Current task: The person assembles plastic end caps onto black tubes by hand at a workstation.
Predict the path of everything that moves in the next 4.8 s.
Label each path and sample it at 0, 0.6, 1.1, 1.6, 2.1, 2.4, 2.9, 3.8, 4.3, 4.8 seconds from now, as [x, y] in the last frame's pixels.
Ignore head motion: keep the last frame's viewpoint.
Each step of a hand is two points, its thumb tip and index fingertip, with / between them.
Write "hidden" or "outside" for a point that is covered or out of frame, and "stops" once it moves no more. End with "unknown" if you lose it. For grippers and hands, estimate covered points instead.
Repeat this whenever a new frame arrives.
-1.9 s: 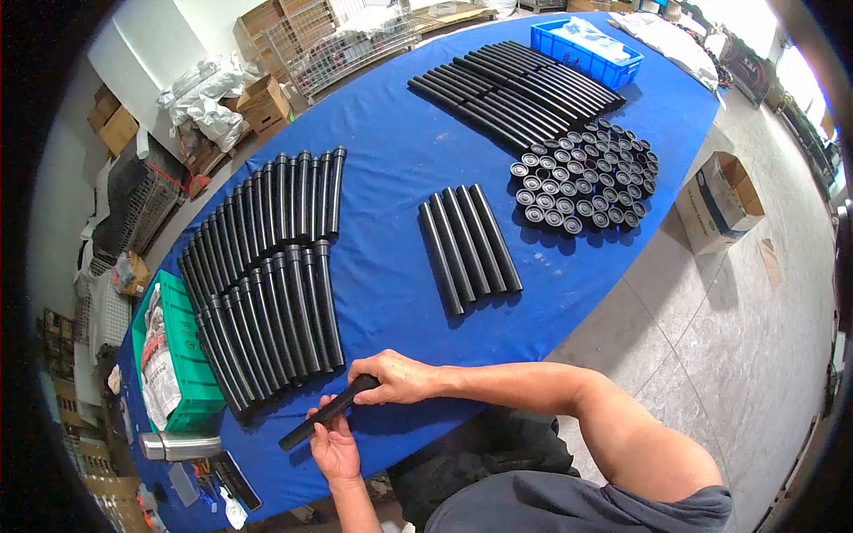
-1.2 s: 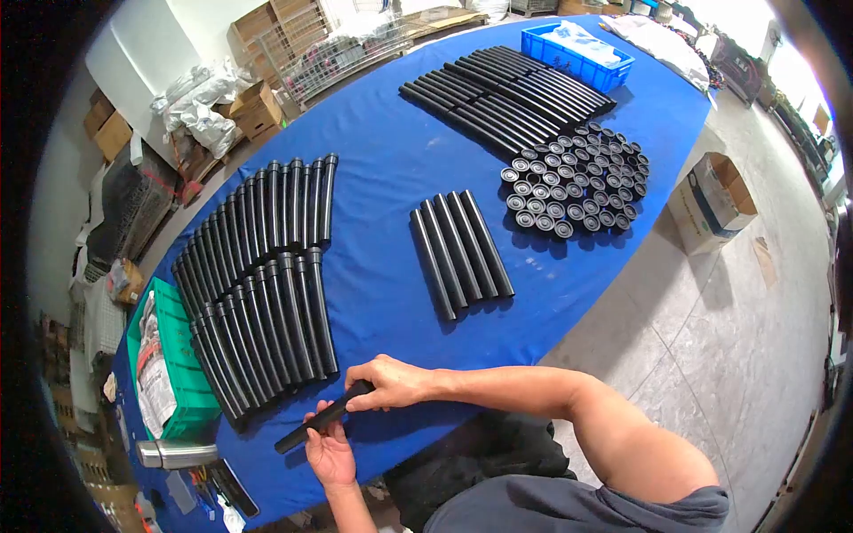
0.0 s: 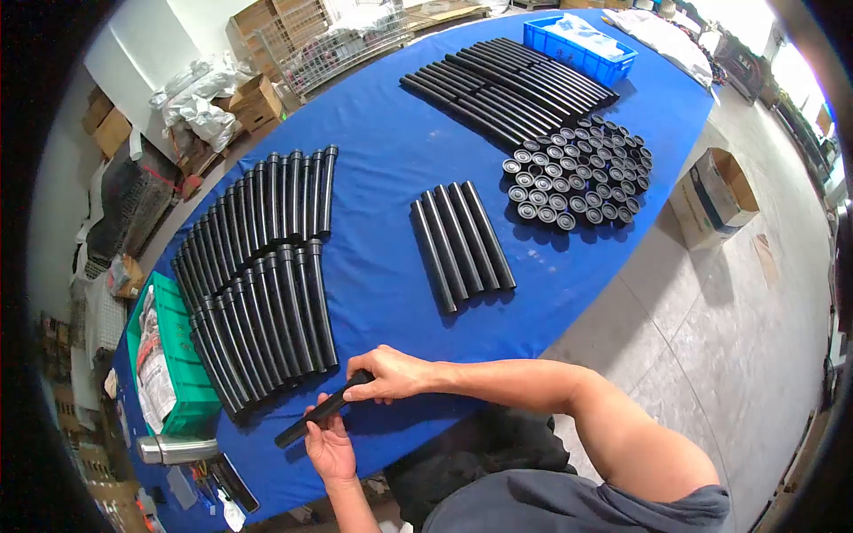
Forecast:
black tube with end cap: [324, 408] [323, 409] [324, 407] [324, 407] [323, 407] [324, 406] [346, 390] [231, 344] [230, 345] [230, 352]
left hand: [306, 424]/[310, 406] [306, 425]/[310, 407] [305, 425]/[308, 406] [306, 424]/[310, 405] [307, 424]/[310, 405] [306, 424]/[307, 404] [317, 450]/[320, 427] [240, 347]/[224, 321] [239, 345]/[224, 320] [241, 347]/[221, 333]
right hand: [349, 397]/[353, 379] [352, 398]/[353, 378] [349, 395]/[351, 377] [351, 395]/[349, 376] [351, 396]/[353, 378] [351, 395]/[354, 379] [349, 345]/[345, 321] [347, 348]/[340, 321] [347, 349]/[340, 327] [348, 345]/[340, 332]

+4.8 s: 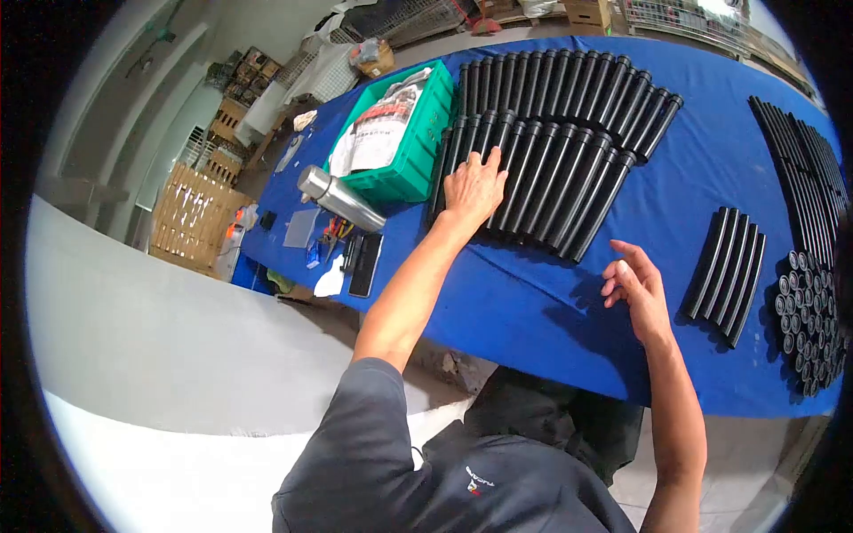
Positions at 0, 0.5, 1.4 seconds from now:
left hand: [504, 175]/[494, 150] [488, 242]/[477, 238] [352, 260]/[341, 253]

